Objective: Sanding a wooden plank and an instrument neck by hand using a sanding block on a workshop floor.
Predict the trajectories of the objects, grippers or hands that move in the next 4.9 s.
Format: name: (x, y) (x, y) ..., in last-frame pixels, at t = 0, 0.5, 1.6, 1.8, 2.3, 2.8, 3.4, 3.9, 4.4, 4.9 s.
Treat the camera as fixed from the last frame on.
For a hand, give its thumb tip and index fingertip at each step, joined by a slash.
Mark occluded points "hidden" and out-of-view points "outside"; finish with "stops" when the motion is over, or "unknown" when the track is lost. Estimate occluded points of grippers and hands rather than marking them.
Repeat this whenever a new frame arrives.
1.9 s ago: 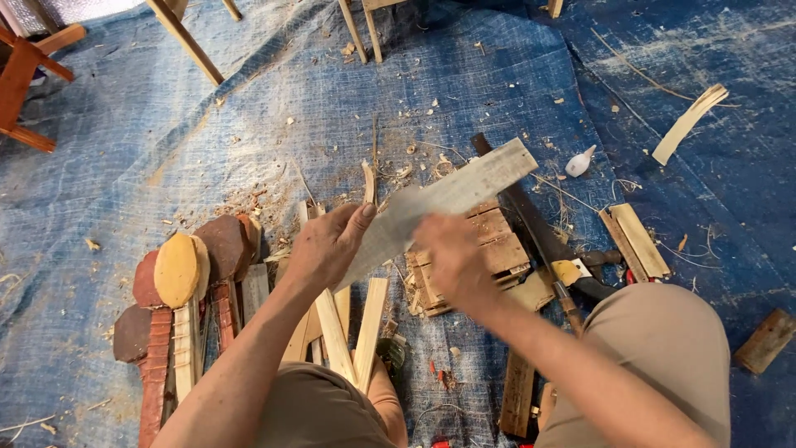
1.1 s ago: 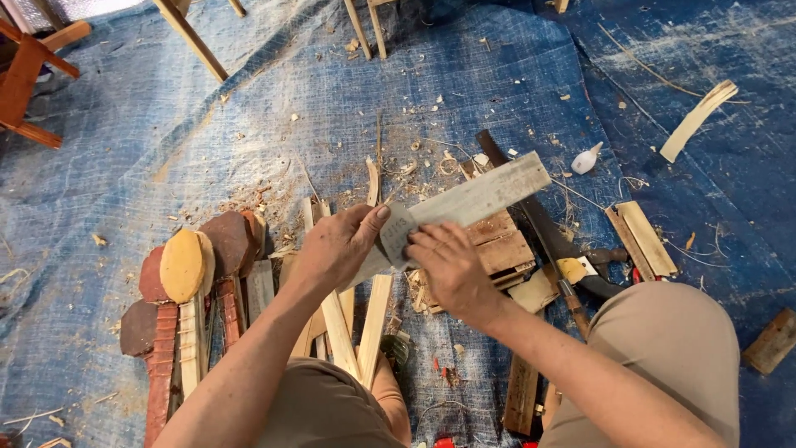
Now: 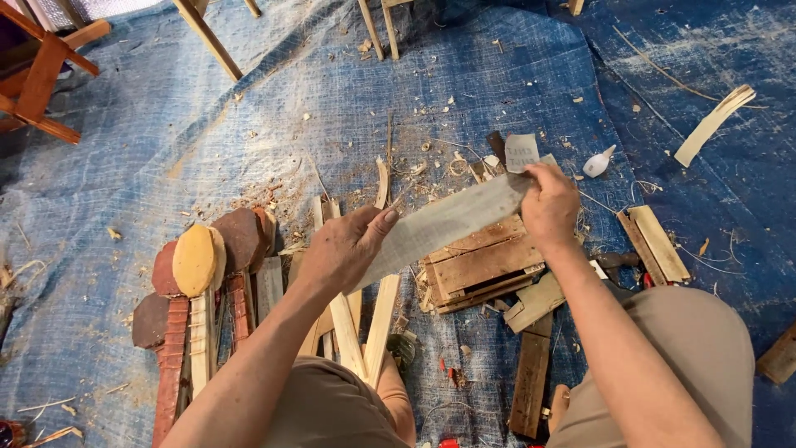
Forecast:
long pale wooden plank: (448, 221) (447, 209) (445, 215) (446, 217) (448, 230) (433, 230) (437, 204) (441, 216) (435, 228) (439, 229)
folded piece of sandpaper: (521, 158) (414, 208) (445, 195) (392, 239) (444, 201) (499, 182) (442, 189) (387, 236) (472, 189) (471, 185)
left hand: (390, 209)/(389, 225) (381, 201)/(383, 221) (378, 202)/(382, 218) (380, 205)/(381, 223) (387, 209)/(389, 235) (382, 215)/(375, 244) (368, 202)/(379, 215) (373, 206)/(379, 218) (380, 215)/(379, 230) (385, 217)/(379, 237)
right hand: (536, 181)/(525, 170) (445, 220)/(424, 220) (466, 216)/(449, 205) (415, 251)/(398, 249) (463, 216)/(445, 207) (508, 207)/(493, 191) (464, 209)/(446, 204) (410, 255)/(392, 255) (485, 220)/(468, 202) (491, 208)/(476, 196)

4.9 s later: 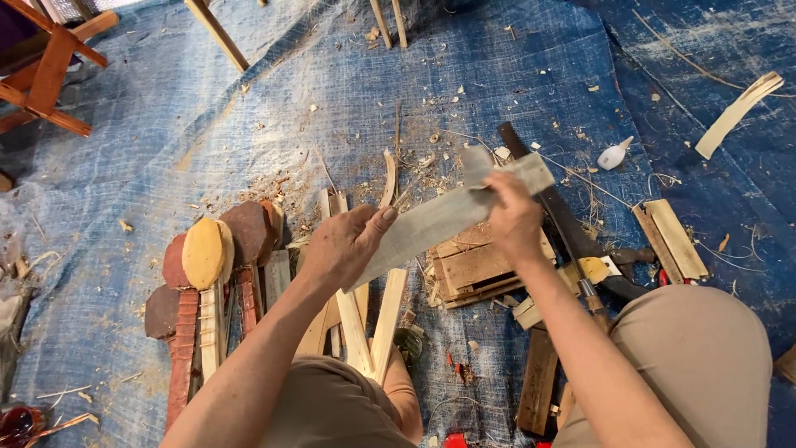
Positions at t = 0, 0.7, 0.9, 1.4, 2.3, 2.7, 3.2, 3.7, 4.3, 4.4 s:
long pale wooden plank: (445, 218) (445, 202) (434, 216) (437, 144) (418, 119) (350, 257) (346, 285) stops
folded piece of sandpaper: (479, 171) (464, 167) (522, 161) (572, 140) (468, 156) (503, 148) (498, 164) (512, 175) (518, 182) (519, 182)
pale-necked instrument with yellow body: (209, 321) (209, 321) (209, 321) (209, 321) (209, 321) (209, 321) (209, 321) (209, 321) (194, 348) (191, 346)
left hand: (389, 206)/(384, 226) (386, 197)/(380, 217) (390, 227)/(373, 224) (372, 196)/(366, 201) (367, 178)/(355, 177) (329, 307)/(328, 308) (297, 367)/(304, 362) (234, 397)/(209, 413) (234, 398)/(219, 425) (226, 402)/(201, 426)
right hand: (500, 194)/(484, 182) (479, 185)/(463, 178) (529, 181)/(519, 169) (581, 146)/(613, 122) (480, 131)/(486, 138) (513, 130)/(510, 135) (503, 149)/(499, 147) (514, 166)/(511, 159) (517, 182)/(512, 176) (520, 183)/(513, 175)

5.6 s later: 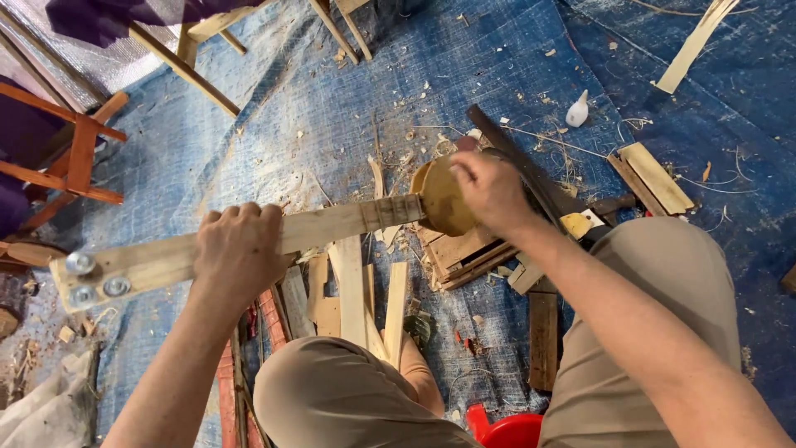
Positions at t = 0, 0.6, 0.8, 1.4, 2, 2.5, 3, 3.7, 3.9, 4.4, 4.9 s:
folded piece of sandpaper: (465, 149) (412, 112) (411, 110) (488, 115) (473, 171) (467, 152) (458, 146) (471, 149) (461, 153) (457, 150) (468, 149)
pale-necked instrument with yellow body: (330, 225) (297, 99) (332, 109) (330, 150) (309, 113) (304, 81) (317, 69) (320, 71) stops
left hand: (276, 256)/(268, 225) (366, 151)/(373, 111) (334, 163)/(272, 166) (369, 139)/(342, 117) (339, 129)/(318, 117) (343, 126)/(324, 114) (361, 123)/(338, 107) (363, 124)/(338, 108) stops
right hand: (455, 169)/(447, 163) (391, 180)/(402, 121) (400, 172)/(404, 123) (494, 119)/(493, 98) (475, 188)/(466, 171) (472, 171)/(457, 156) (466, 160)/(453, 146) (479, 168)/(467, 154) (465, 170)/(455, 158) (462, 159)/(444, 147) (467, 164)/(459, 163)

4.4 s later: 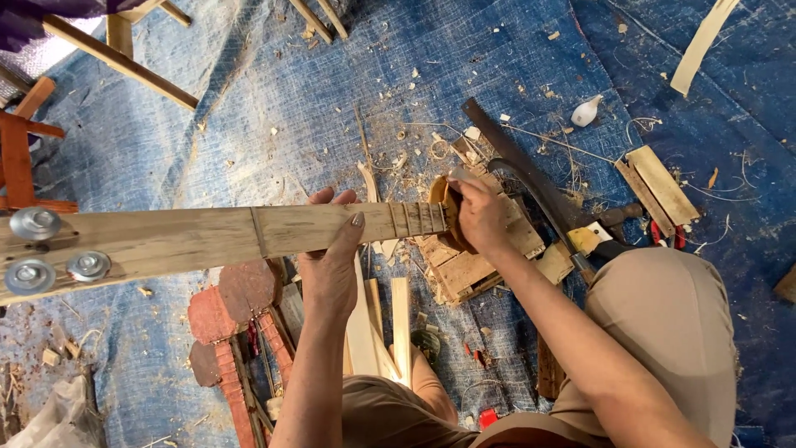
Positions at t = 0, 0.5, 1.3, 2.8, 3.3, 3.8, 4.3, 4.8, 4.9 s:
folded piece of sandpaper: (458, 183) (469, 177) (477, 174) (480, 203) (475, 222) (470, 227) (482, 230) (480, 229) (466, 230)
left hand: (361, 220)/(327, 191) (366, 225)/(330, 196) (365, 229)/(330, 198) (357, 225)/(324, 197) (353, 225)/(319, 197) stops
right hand: (463, 193)/(443, 180) (469, 194)/(460, 193) (472, 191)/(459, 184) (475, 218)/(469, 208) (465, 239)/(457, 235) (471, 243)/(461, 225) (483, 242)/(476, 227) (480, 246)/(472, 226) (466, 247)/(457, 225)

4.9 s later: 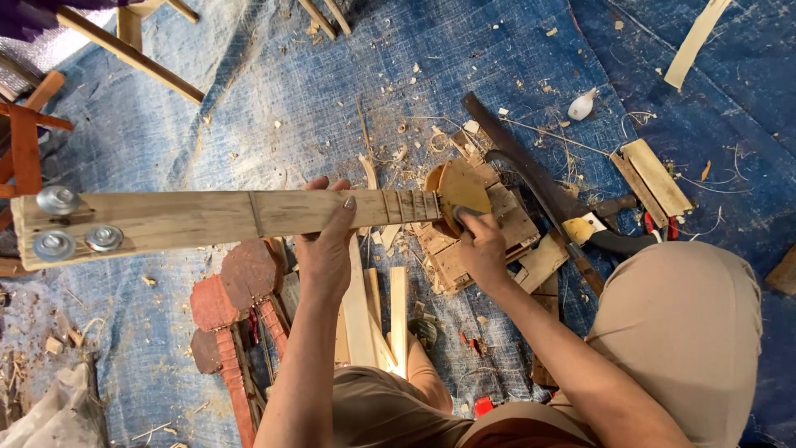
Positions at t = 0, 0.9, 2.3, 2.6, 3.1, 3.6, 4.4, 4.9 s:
folded piece of sandpaper: (464, 217) (460, 226) (475, 183) (466, 176) (462, 173) (465, 182) (481, 176) (477, 178)
pale-necked instrument with yellow body: (312, 212) (312, 209) (315, 213) (320, 212) stops
right hand: (464, 233)/(455, 212) (463, 242)/(452, 220) (473, 184)/(470, 186) (467, 195)/(456, 177) (467, 192)/(453, 171) (470, 208)/(457, 189) (480, 195)/(472, 179) (478, 197)/(470, 179)

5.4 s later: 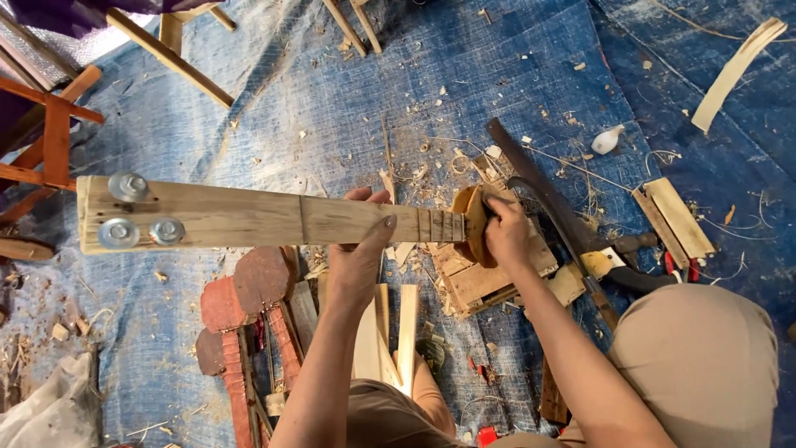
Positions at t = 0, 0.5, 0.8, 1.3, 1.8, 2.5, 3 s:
folded piece of sandpaper: (493, 198) (493, 195) (496, 222) (502, 218) (514, 217) (517, 226) (528, 248)
pale-necked instrument with yellow body: (353, 223) (356, 219) (351, 221) (351, 220) (357, 218) (360, 220) (329, 215)
left hand: (396, 222)/(368, 191) (397, 221)/(368, 188) (391, 221)/(367, 190) (392, 220)/(364, 190) (396, 219)/(369, 186) (408, 219)/(371, 184) (353, 197)/(338, 192)
right hand: (495, 220)/(487, 201) (492, 211)/(483, 194) (494, 237)/(488, 218) (499, 232)/(490, 216) (508, 226)/(501, 212) (511, 242)/(504, 223) (523, 250)/(524, 247)

